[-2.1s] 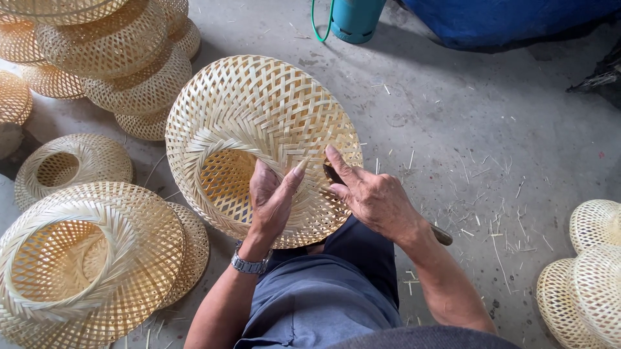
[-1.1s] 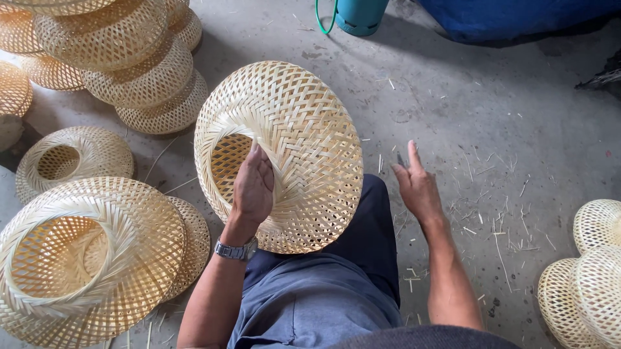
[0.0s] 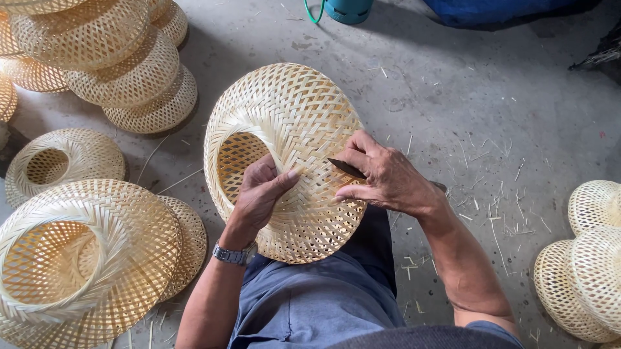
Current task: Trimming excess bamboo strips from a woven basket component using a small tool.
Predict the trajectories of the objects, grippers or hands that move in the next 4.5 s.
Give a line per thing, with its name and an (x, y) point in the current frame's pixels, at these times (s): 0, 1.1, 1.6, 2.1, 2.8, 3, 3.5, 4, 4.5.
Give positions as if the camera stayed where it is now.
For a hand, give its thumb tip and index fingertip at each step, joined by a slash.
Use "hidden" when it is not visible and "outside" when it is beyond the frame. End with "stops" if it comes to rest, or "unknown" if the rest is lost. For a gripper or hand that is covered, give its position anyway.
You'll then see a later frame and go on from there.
round woven bamboo basket shade: (287, 162) (297, 162) (285, 149) (290, 155) (266, 139) (267, 145) (269, 147) (271, 148) (275, 149)
knife with long wooden handle: (383, 176) (395, 192) (408, 197) (400, 186) (386, 197) (374, 195) (371, 206) (392, 190) (392, 185)
left hand: (295, 173)/(303, 153) (306, 172)/(312, 155) (286, 171)/(290, 148) (281, 175)/(289, 154) (292, 173)/(287, 145) (288, 171)/(289, 149) (274, 162)/(281, 163) (285, 165)/(294, 153) (291, 170)/(298, 161)
right hand: (336, 201)/(335, 163) (343, 212)/(342, 172) (361, 187)/(371, 150) (348, 201)/(353, 157) (342, 188)/(348, 146) (319, 201)/(318, 158) (337, 212)/(317, 182) (326, 185)/(319, 142) (321, 185)/(305, 160)

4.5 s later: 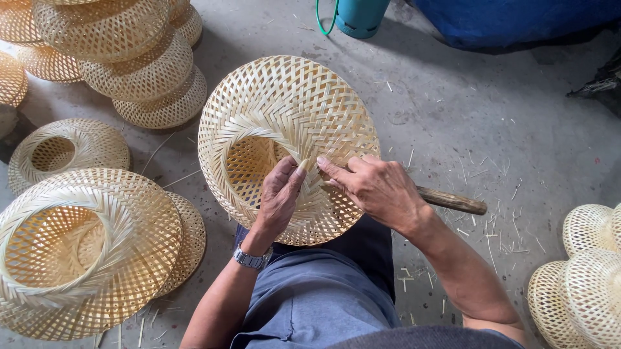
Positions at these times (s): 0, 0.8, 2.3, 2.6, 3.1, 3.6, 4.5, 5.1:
round woven bamboo basket shade: (288, 149) (271, 141) (266, 152) (287, 158) (290, 154) (287, 143) (298, 153) (293, 129)
knife with long wooden handle: (403, 191) (381, 240) (373, 182) (382, 193) (409, 167) (392, 190) (397, 207) (391, 219)
left hand: (302, 171)/(309, 163) (270, 143)/(272, 140) (241, 148)/(282, 136) (251, 149)/(292, 138) (310, 148)/(311, 129) (318, 178)/(321, 164) (248, 158)/(281, 149) (267, 126)/(279, 117)
right hand: (332, 187)/(318, 161) (396, 197)/(381, 185) (327, 170)/(319, 146) (325, 174)/(323, 149) (371, 155)/(390, 123) (351, 188)/(368, 145) (367, 205)/(376, 175) (368, 207)/(382, 177)

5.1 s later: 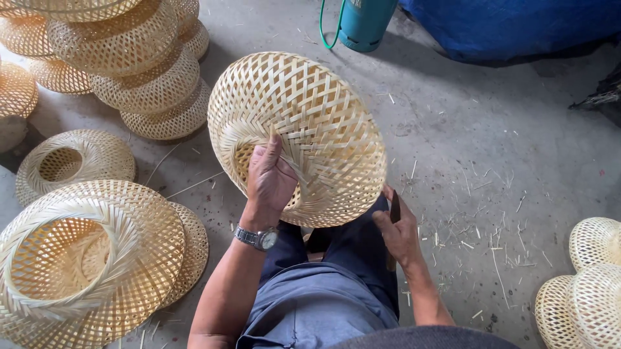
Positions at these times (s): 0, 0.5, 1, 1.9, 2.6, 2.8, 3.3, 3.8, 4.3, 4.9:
round woven bamboo basket shade: (297, 139) (277, 140) (259, 146) (255, 153) (269, 158) (270, 159) (278, 159) (282, 161) stops
knife with long wooden handle: (393, 229) (395, 207) (393, 197) (394, 181) (359, 197) (359, 199) (400, 172) (378, 197) (356, 201) (407, 182)
left hand: (272, 136)/(284, 127) (277, 150)/(271, 165) (290, 165)/(284, 182) (305, 181)/(300, 191) (334, 203)/(334, 202) (317, 190)/(333, 204) (337, 196)/(323, 209) (334, 204)/(345, 195) (341, 207)/(338, 207) (343, 202)/(326, 212)
right hand: (369, 216)/(384, 187) (368, 192)/(381, 168) (352, 183)/(355, 148) (368, 157)/(371, 131) (310, 195)/(307, 148) (309, 193)/(301, 151) (379, 132)/(385, 107) (345, 176)/(350, 144) (320, 194)/(318, 155) (394, 135)/(406, 111)

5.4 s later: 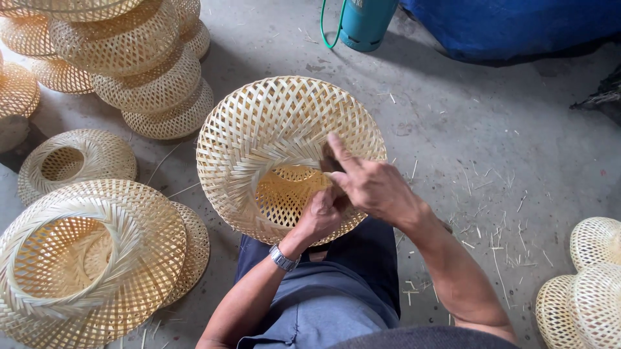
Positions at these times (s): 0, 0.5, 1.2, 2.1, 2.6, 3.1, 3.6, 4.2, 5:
round woven bamboo basket shade: (291, 161) (289, 163) (309, 169) (288, 128) (280, 144) (291, 147) (305, 134) (306, 131) (305, 138)
knife with long wooden handle: (386, 191) (369, 167) (418, 162) (370, 253) (381, 228) (383, 205) (393, 227) (408, 201) (415, 203)
left hand: (349, 199)/(353, 197) (348, 200)/(353, 194) (356, 214)/(346, 171) (315, 149)/(322, 143) (311, 176)/(311, 180) (299, 172)/(299, 153) (278, 143)/(284, 131) (287, 150)/(285, 136) (280, 152)/(282, 140)
right hand: (332, 178)/(334, 131) (330, 142)/(321, 115) (378, 141)/(373, 126) (370, 211)/(360, 211) (368, 193)/(369, 184) (348, 188)/(364, 154) (393, 195)/(386, 169) (380, 163)/(380, 130) (403, 152)/(405, 134)

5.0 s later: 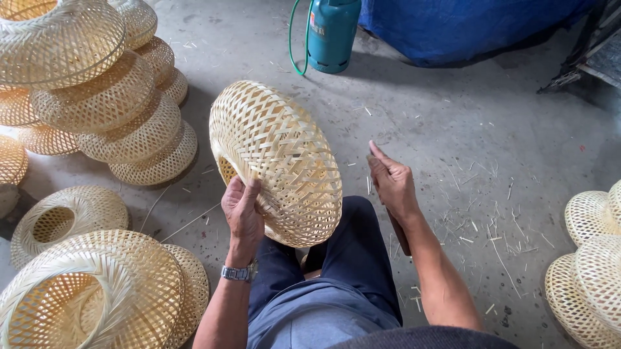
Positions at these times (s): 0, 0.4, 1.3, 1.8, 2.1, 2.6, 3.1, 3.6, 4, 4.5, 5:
round woven bamboo basket shade: (276, 163) (289, 165) (300, 174) (315, 167) (318, 170) (318, 165) (318, 161) (316, 163) (317, 167) (319, 166) (328, 173)
knife with long wooden handle: (390, 206) (385, 207) (385, 224) (408, 223) (389, 221) (401, 230) (396, 234) (402, 229) (412, 228) (415, 230) (410, 223)
left hand: (253, 180)/(254, 169) (266, 184)/(265, 170) (269, 187)/(273, 182) (279, 172)/(288, 167) (284, 177)/(292, 171) (287, 174)/(293, 168) (288, 176)/(294, 168) (282, 165)/(292, 160) (286, 166)/(295, 161) stops
right hand: (370, 159)/(369, 143) (355, 181)/(349, 149) (360, 208)/(355, 176) (386, 183)/(384, 161) (361, 196)/(358, 168) (384, 194)/(379, 172) (386, 197)/(384, 175) (370, 211)/(382, 174) (362, 209)/(366, 170) (383, 208)/(386, 181) (382, 204)/(386, 177)

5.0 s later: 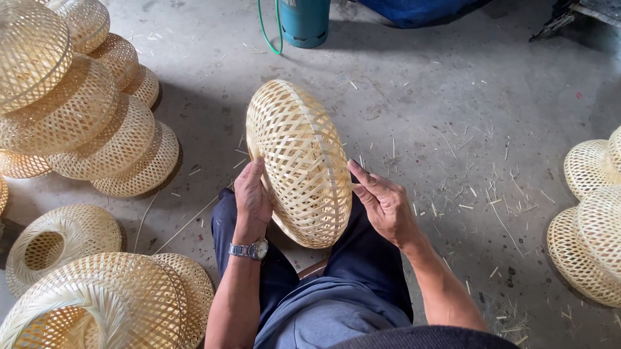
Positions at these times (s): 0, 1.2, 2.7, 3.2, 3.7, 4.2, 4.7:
round woven bamboo basket shade: (299, 163) (283, 156) (276, 146) (266, 154) (274, 160) (273, 164) (267, 155)
knife with long wooden handle: (382, 207) (369, 200) (359, 247) (366, 236) (363, 205) (362, 187) (373, 192)
left hand: (256, 160)/(267, 155) (252, 165)/(260, 157) (264, 157)/(266, 147) (266, 170)/(264, 158) (253, 178)/(258, 173) (253, 181)/(258, 173) (264, 184)/(263, 176)
right hand: (353, 189)/(352, 161) (343, 180)/(343, 157) (350, 209)/(342, 206) (361, 185)/(344, 193) (327, 165)/(327, 134) (331, 156)/(328, 132) (342, 164)/(348, 129)

